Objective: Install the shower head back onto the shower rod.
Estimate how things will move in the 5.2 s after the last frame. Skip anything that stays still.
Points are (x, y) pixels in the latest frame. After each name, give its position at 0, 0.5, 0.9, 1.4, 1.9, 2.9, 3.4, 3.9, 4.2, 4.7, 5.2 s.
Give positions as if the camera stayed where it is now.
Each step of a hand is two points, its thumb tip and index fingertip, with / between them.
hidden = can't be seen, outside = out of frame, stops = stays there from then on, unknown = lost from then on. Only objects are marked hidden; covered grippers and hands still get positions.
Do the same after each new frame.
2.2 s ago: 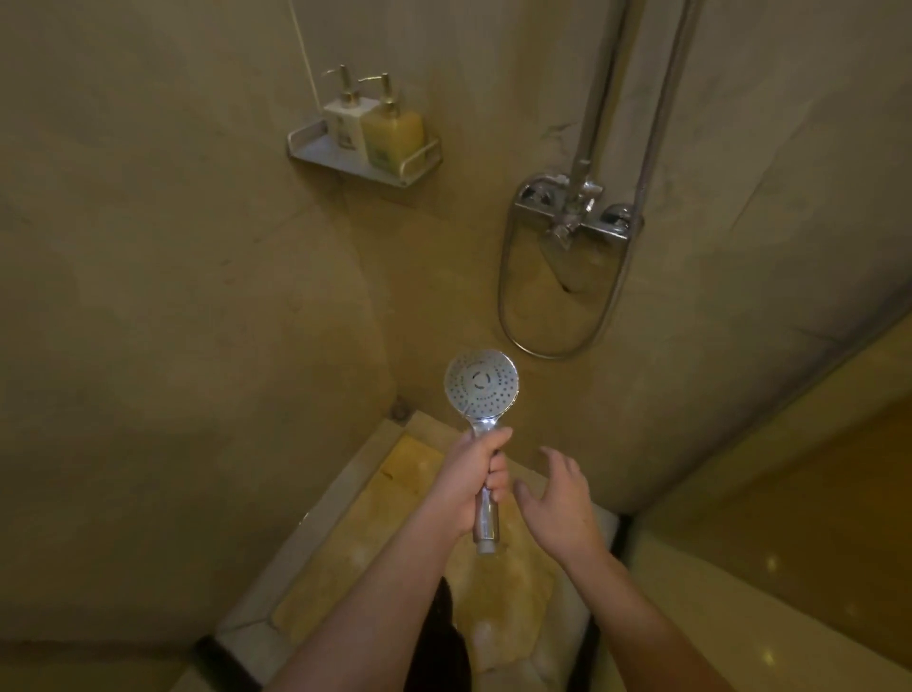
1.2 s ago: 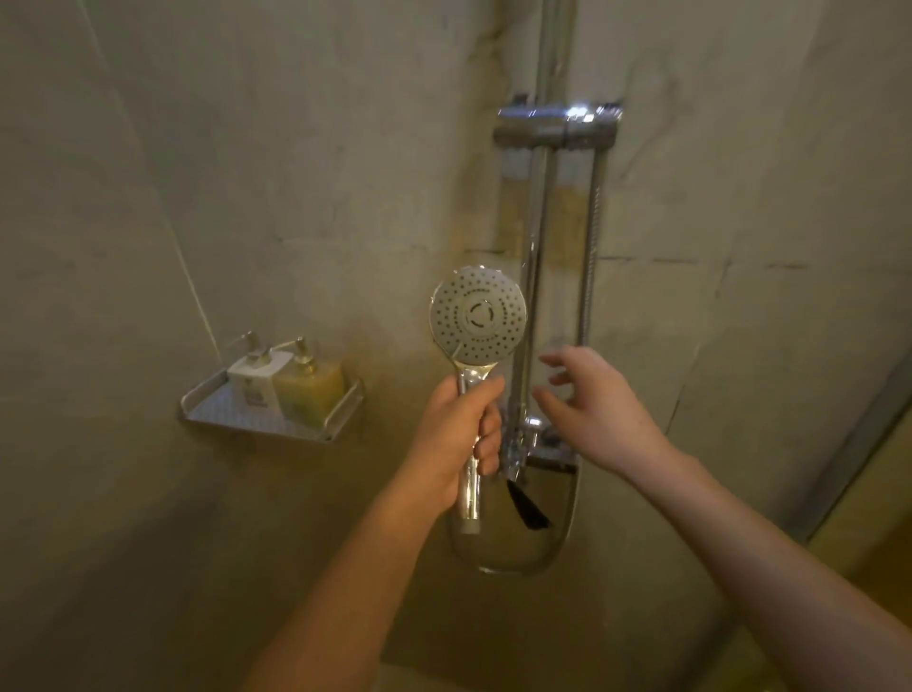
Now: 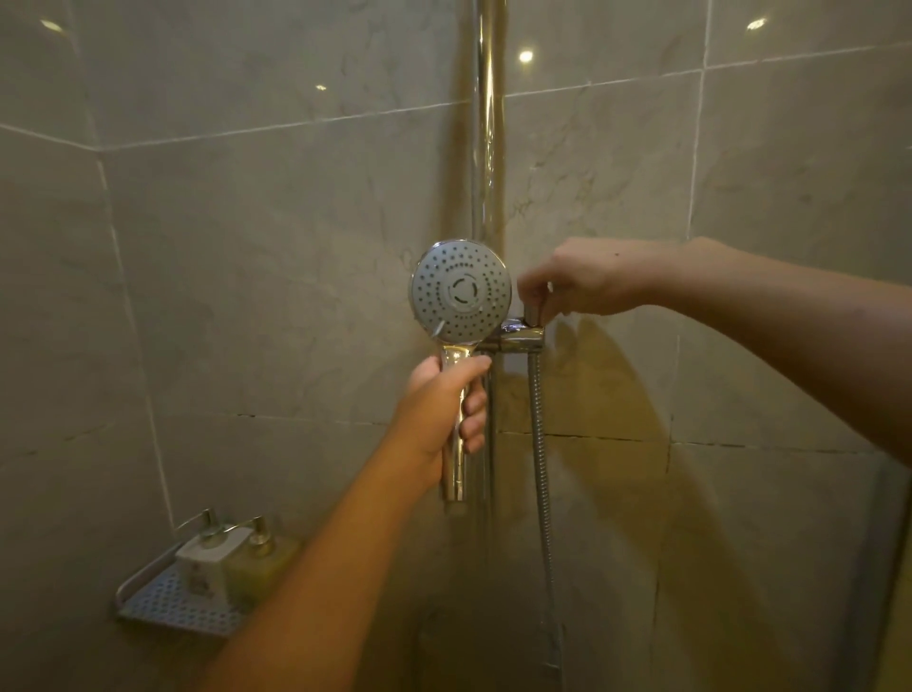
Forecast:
chrome handheld shower head: (456, 351) (408, 394) (260, 614) outside outside outside outside outside (246, 669) outside outside
flexible metal shower hose: (543, 514) (584, 612) outside outside outside outside outside outside outside outside outside
left hand: (490, 362)/(478, 371) (454, 389)/(442, 416) (299, 553)/(305, 604) outside outside outside outside outside (277, 670)/(284, 679) outside outside
right hand: (545, 309)/(541, 312) (553, 336)/(549, 337) outside outside outside outside outside outside outside outside outside

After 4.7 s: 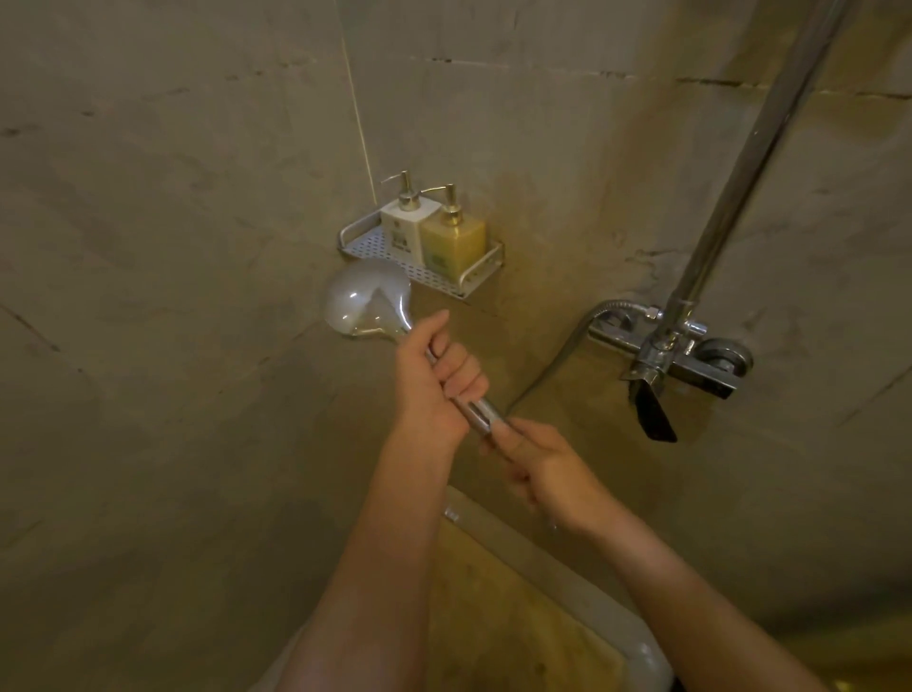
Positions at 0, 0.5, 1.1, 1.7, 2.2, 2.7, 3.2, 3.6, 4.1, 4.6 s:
chrome handheld shower head: (403, 332) (431, 318) (392, 349) (435, 301) (390, 349) (391, 298) (396, 330) (405, 394) (391, 404) (333, 397)
flexible metal shower hose: (542, 378) (524, 627) (550, 378) (539, 664) (571, 577) (503, 635) (526, 559) (525, 662) (478, 533) (502, 546)
chrome faucet lever: (653, 412) (653, 412) (653, 412) (653, 412) (653, 412) (653, 412) (653, 412) (653, 412) (648, 394) (640, 386)
left hand: (454, 319)/(437, 355) (438, 319)/(461, 332) (452, 339)/(436, 367) (433, 301)/(460, 315) (439, 334)/(429, 371) (417, 280)/(453, 304) (442, 326)/(431, 365) (440, 401)/(431, 417) (415, 409)/(419, 419) (341, 394)/(347, 414)
right hand: (493, 414)/(491, 447) (489, 415)/(485, 451) (488, 426)/(501, 455) (482, 408)/(488, 448) (460, 433)/(479, 470) (457, 407)/(458, 450) (451, 436)/(478, 476) (493, 481)/(499, 479) (626, 390)/(653, 342) (617, 386)/(646, 344)

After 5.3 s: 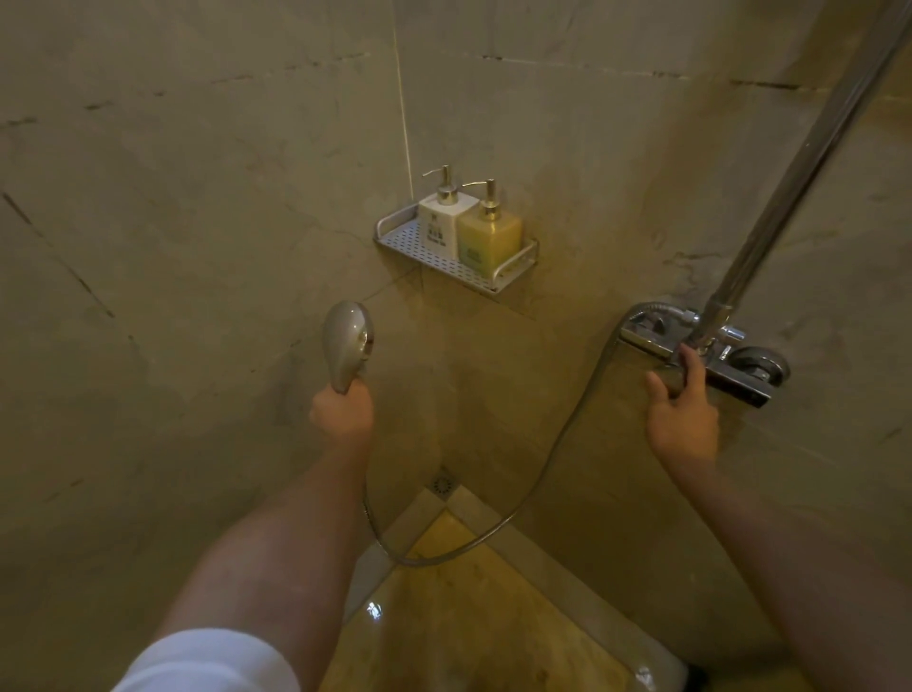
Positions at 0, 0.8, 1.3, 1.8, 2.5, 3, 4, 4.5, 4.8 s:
chrome handheld shower head: (342, 378) (327, 383) (335, 382) (340, 381) (351, 382) (370, 388) (382, 389) (378, 396) (381, 400)
flexible metal shower hose: (507, 519) (514, 519) (513, 513) (515, 512) (520, 502) (516, 515) (517, 509) (524, 510) (524, 513)
left hand: (353, 379)/(353, 394) (337, 385)/(343, 399) (347, 388)/(351, 398) (351, 383)/(354, 397) (361, 383)/(360, 400) (383, 390)/(381, 405) (396, 411)/(397, 414) (391, 418)/(392, 423) (395, 420)/(394, 423)
right hand: (654, 375)/(683, 347) (656, 375)/(687, 346) (654, 374)/(688, 347) (653, 374)/(687, 346) (653, 375)/(687, 348) (646, 374)/(684, 347) (648, 400)/(685, 349) stops

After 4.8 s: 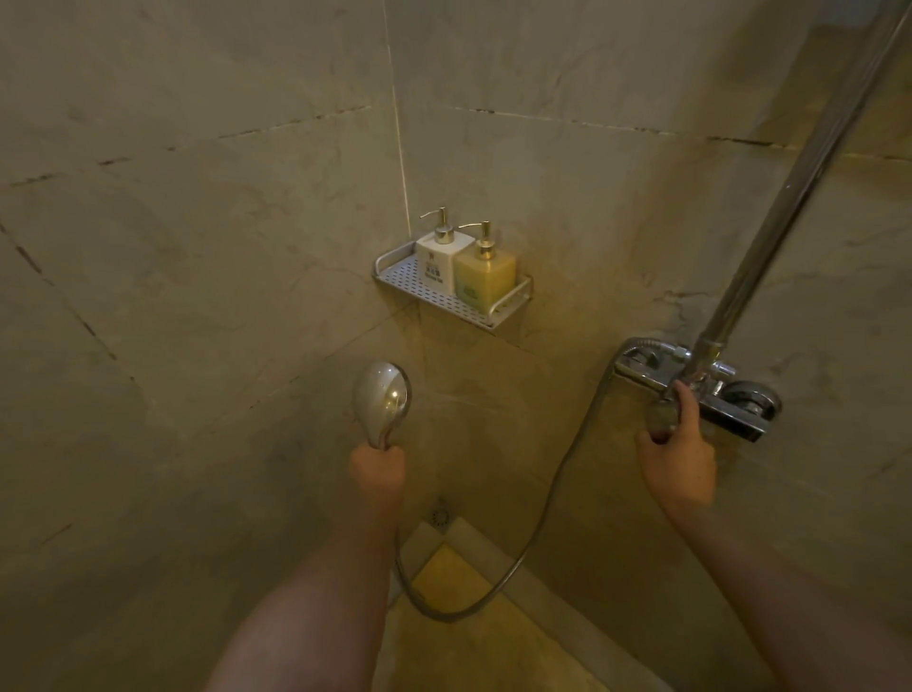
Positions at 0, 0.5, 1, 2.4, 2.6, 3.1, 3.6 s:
chrome handheld shower head: (379, 435) (426, 428) (431, 423) (909, 330) outside hidden outside
flexible metal shower hose: (524, 551) (526, 535) (539, 551) (637, 498) outside outside outside
chrome faucet lever: (661, 421) (663, 419) (664, 415) (850, 354) (850, 354) (850, 354) hidden
left hand: (394, 456)/(393, 459) (438, 440)/(443, 439) (443, 435)/(447, 440) (862, 244)/(823, 223) outside outside outside
right hand: (644, 435)/(678, 382) (644, 435)/(679, 382) (647, 438)/(675, 383) (829, 384)/(838, 404) outside outside outside

